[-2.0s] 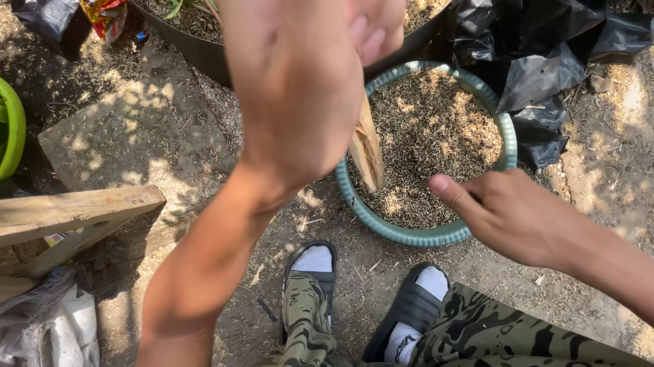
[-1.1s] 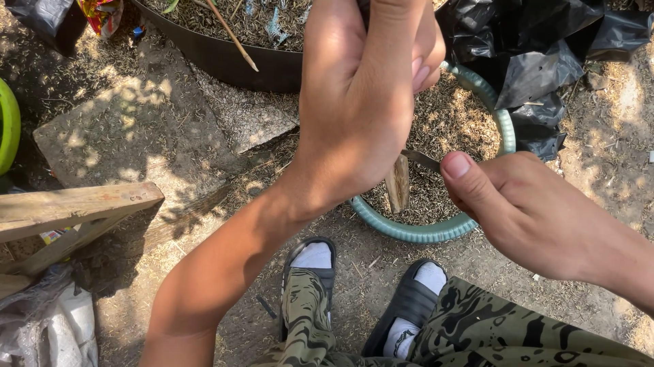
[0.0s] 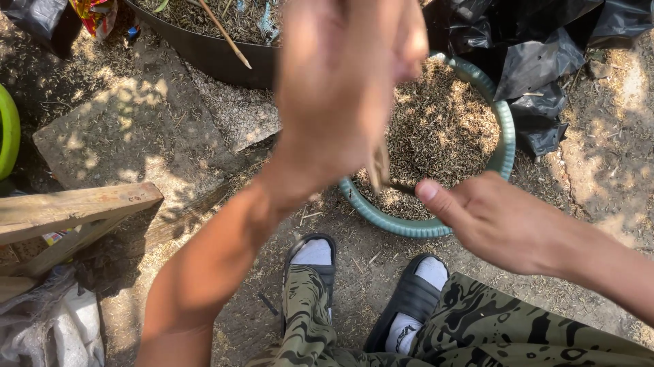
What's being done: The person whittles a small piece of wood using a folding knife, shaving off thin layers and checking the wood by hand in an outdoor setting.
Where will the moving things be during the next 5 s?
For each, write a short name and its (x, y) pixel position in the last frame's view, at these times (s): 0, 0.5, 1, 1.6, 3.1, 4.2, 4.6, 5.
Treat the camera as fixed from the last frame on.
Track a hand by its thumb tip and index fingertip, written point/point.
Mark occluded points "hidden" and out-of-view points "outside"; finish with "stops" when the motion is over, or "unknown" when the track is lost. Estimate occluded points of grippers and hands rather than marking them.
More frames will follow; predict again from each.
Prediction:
wooden stick with black wrapped grip: (379, 158) (370, 159) (389, 182) (387, 175) (394, 164) (394, 170) (394, 172) (399, 167)
folding knife with black handle: (409, 189) (448, 184) (427, 168) (422, 175) (435, 153) (454, 167) (436, 160) (435, 159)
left hand: outside/(395, 79) outside/(367, 76) outside/(401, 83) outside/(384, 90) outside/(407, 79) outside/(407, 82) outside/(403, 85) outside/(391, 82)
right hand: (425, 196)/(489, 237) (457, 180)/(514, 235) (441, 166)/(507, 230) (441, 173)/(485, 234) (449, 149)/(493, 214) (467, 163)/(514, 213) (448, 161)/(515, 219) (457, 158)/(497, 222)

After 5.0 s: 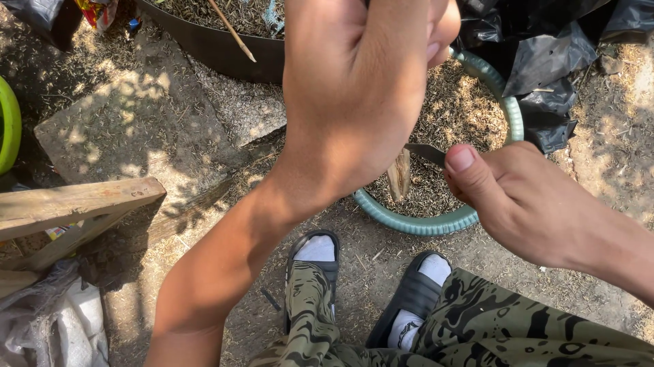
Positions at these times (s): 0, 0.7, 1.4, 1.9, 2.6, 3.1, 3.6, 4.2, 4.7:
wooden stick with black wrapped grip: (400, 168) (403, 172) (407, 176) (403, 182) (375, 92) (400, 167) (402, 174) (367, 93) (390, 153)
folding knife with black handle: (437, 157) (481, 185) (442, 155) (433, 169) (422, 173) (451, 156) (435, 161) (399, 220) (463, 168)
left hand: outside/(392, 80) outside/(372, 67) outside/(401, 78) outside/(391, 92) outside/(379, 63) outside/(407, 68) outside/(403, 77) outside/(384, 76) outside/(400, 68)
right hand: (460, 156)/(501, 221) (444, 170)/(507, 218) (460, 157)/(509, 220) (454, 178)/(511, 236) (429, 172)/(486, 215) (465, 157)/(517, 215) (456, 163)/(497, 222) (415, 200)/(464, 242) (486, 164)/(525, 221)

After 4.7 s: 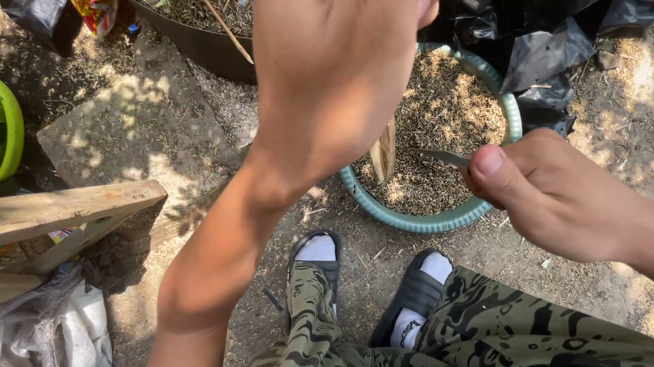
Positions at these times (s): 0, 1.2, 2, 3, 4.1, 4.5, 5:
wooden stick with black wrapped grip: (383, 145) (390, 153) (376, 143) (372, 171) (378, 161) (361, 159) (381, 154)
folding knife with black handle: (460, 161) (416, 167) (428, 156) (453, 156) (419, 166) (456, 153) (441, 154)
left hand: outside/(390, 59) outside/(377, 73) outside/(370, 50) outside/(360, 69) outside/(388, 70) outside/(386, 62) outside/(400, 56)
right hand: (482, 156)/(523, 213) (440, 177)/(494, 224) (449, 155)/(504, 213) (470, 156)/(511, 202) (441, 175)/(514, 226) (471, 158)/(521, 202) (458, 155)/(521, 205)

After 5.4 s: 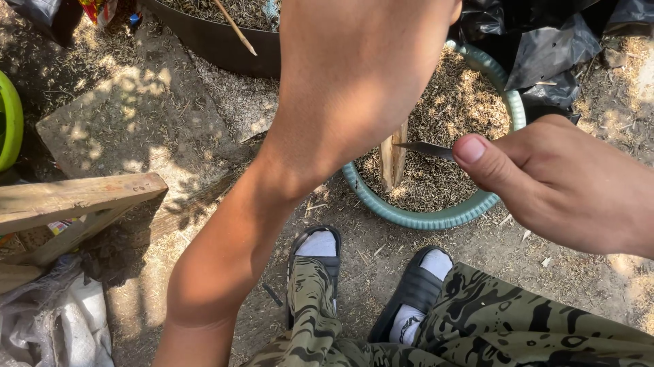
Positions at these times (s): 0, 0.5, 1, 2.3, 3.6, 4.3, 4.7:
wooden stick with black wrapped grip: (393, 148) (380, 166) (351, 117) (365, 149) (365, 160) (368, 179) (369, 172)
folding knife with black handle: (446, 153) (420, 170) (450, 155) (428, 212) (440, 203) (414, 188) (440, 189)
left hand: outside/(410, 51) outside/(431, 68) outside/(357, 36) outside/(413, 24) outside/(386, 12) outside/(383, 31) (360, 5)/(376, 37)
right hand: (462, 154)/(524, 205) (442, 181)/(515, 228) (459, 153)/(488, 189) (457, 219)/(399, 190) (410, 256)/(396, 195) (402, 242)/(461, 185) (396, 250)/(430, 178)

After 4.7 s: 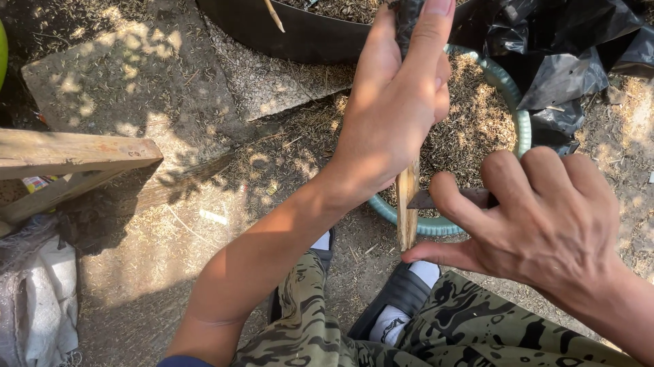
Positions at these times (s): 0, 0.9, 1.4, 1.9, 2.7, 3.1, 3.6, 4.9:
folding knife with black handle: (472, 199) (441, 215) (436, 201) (438, 203) (437, 229) (453, 208) (440, 224) (454, 185)
left hand: outside/(443, 30) outside/(435, 52) outside outside outside/(458, 21) outside outside outside/(456, 52)
right hand: (417, 255)/(464, 187) (420, 268)/(484, 211) (408, 260)/(467, 195) (407, 262)/(475, 194) (408, 266)/(491, 228) (419, 264)/(500, 204) (412, 266)/(495, 220) (436, 257)/(508, 185)

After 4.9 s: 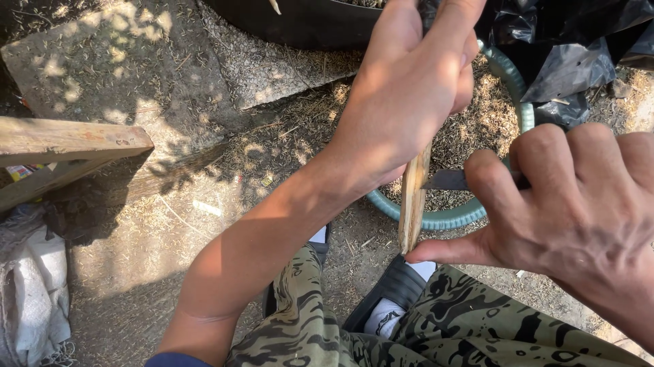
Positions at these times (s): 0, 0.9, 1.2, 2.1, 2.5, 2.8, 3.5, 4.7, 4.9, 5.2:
wooden stick with black wrapped grip: (418, 165) (422, 151) (423, 151) (418, 137) (411, 123) (405, 122) (416, 94) (416, 104) (411, 99) (405, 99)
folding knife with black handle: (458, 180) (448, 168) (450, 167) (454, 167) (462, 165) (461, 170) (487, 127) (476, 146) (474, 137) (476, 120)
left hand: outside/(466, 41) outside/(444, 60) outside/(438, 65) outside/(441, 32) outside/(434, 47) outside/(428, 51) (486, 118)/(460, 55) (463, 135)/(453, 87) (459, 125)/(445, 80) (462, 108)/(436, 75)
right hand: (438, 254)/(514, 182) (424, 231)/(519, 170) (425, 232)/(515, 174) (420, 229)/(521, 175) (469, 164)/(491, 158) (466, 181)/(470, 170) (489, 136)/(485, 133) (464, 163)/(470, 165) (463, 154)/(471, 144) (467, 137)/(480, 115)

